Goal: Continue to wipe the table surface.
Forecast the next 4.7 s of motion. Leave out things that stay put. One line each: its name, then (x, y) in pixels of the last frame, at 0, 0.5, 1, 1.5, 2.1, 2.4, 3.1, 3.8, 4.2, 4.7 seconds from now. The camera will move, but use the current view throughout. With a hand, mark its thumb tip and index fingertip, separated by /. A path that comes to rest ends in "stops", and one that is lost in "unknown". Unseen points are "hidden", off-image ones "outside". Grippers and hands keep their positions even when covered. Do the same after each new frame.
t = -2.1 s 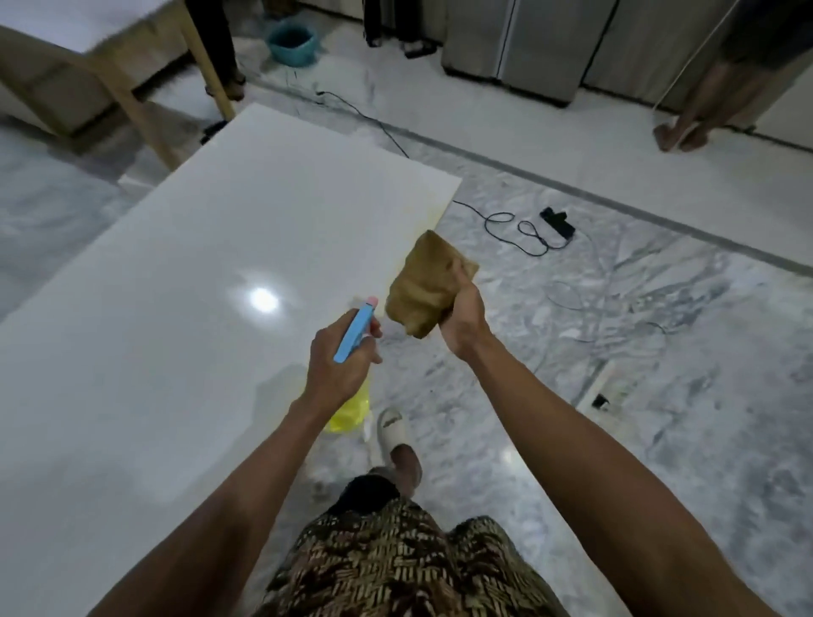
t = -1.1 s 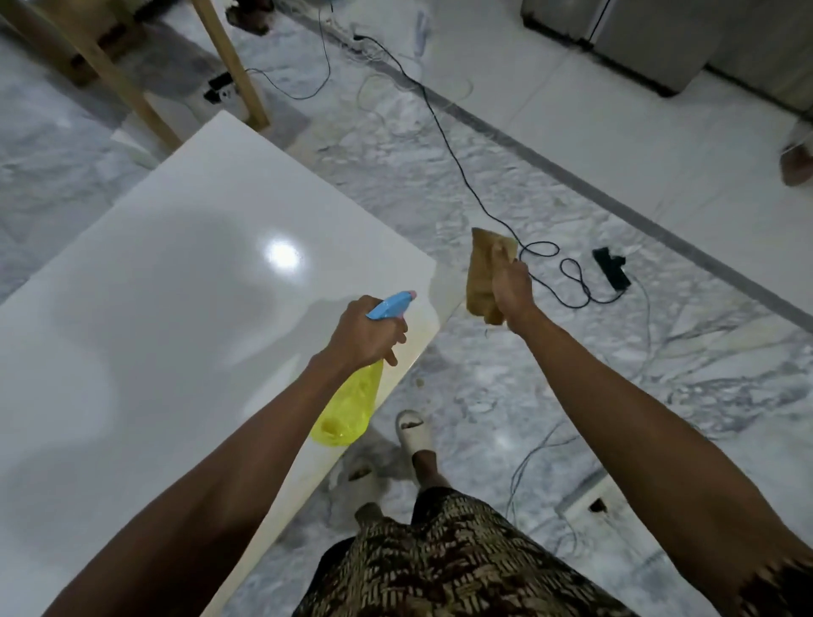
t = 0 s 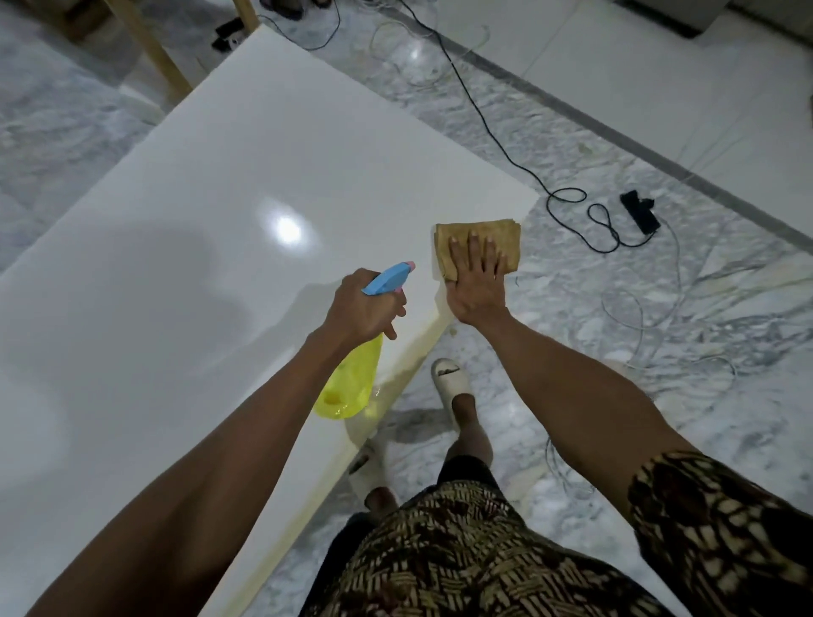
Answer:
yellow spray bottle with blue trigger head: (358, 350) (241, 481) outside outside outside outside outside outside outside outside
folded brown cloth: (478, 248) (411, 339) (317, 470) (242, 574) outside outside outside outside outside outside
left hand: (392, 293)/(414, 272) (279, 422)/(299, 413) (175, 592)/(209, 554) outside outside outside outside outside outside outside
right hand: (451, 274)/(458, 244) (374, 362)/(393, 330) (273, 495)/(302, 451) (197, 604)/(229, 556) outside outside outside outside outside outside

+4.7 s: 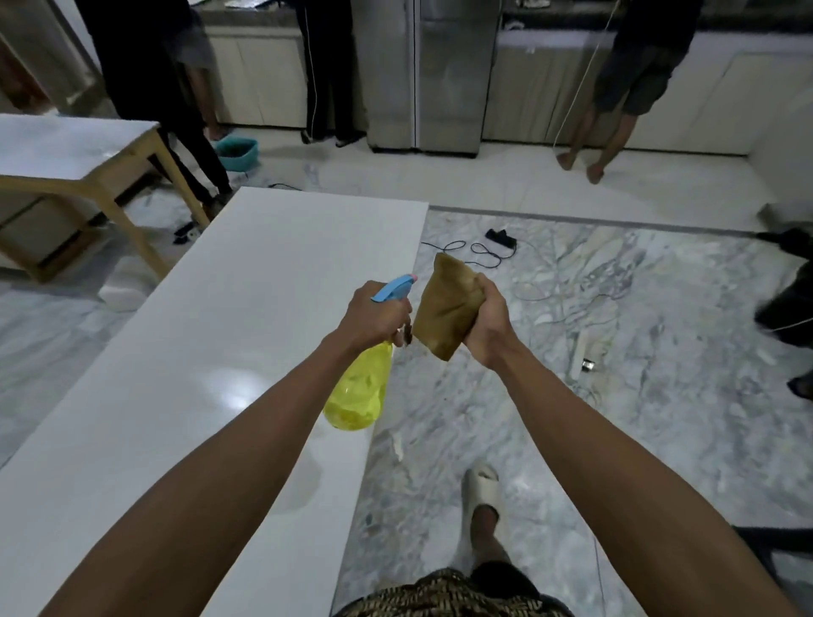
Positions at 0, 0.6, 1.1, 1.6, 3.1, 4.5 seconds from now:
yellow spray bottle with blue trigger head: (366, 363) (420, 237) (414, 212) (416, 191) (389, 277) outside
folded brown cloth: (447, 305) (457, 201) (447, 178) (445, 176) (404, 259) (334, 513)
left hand: (402, 307)/(409, 310) (435, 201)/(444, 202) (430, 180)/(435, 183) (425, 168)/(425, 167) (402, 253)/(400, 253) (284, 544)/(299, 508)
right hand: (482, 277)/(447, 283) (477, 174)/(452, 187) (462, 154)/(442, 169) (441, 169)/(439, 182) (382, 272)/(384, 265) (303, 550)/(306, 522)

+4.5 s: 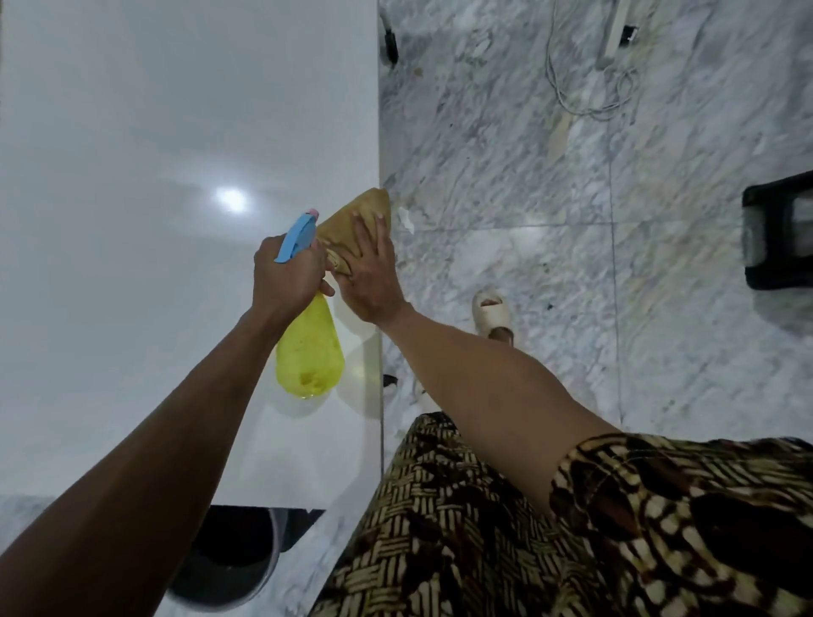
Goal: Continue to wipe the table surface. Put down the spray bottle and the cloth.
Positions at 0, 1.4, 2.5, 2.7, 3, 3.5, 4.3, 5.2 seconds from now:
yellow spray bottle with blue trigger head: (306, 321) outside outside outside outside outside outside outside
folded brown cloth: (356, 226) (355, 557) outside outside outside outside outside outside
left hand: (308, 245)/(311, 212) outside/(294, 583) outside outside outside outside outside outside
right hand: (335, 263)/(330, 242) (342, 597)/(355, 550) outside outside outside outside outside (3, 428)/(4, 423)

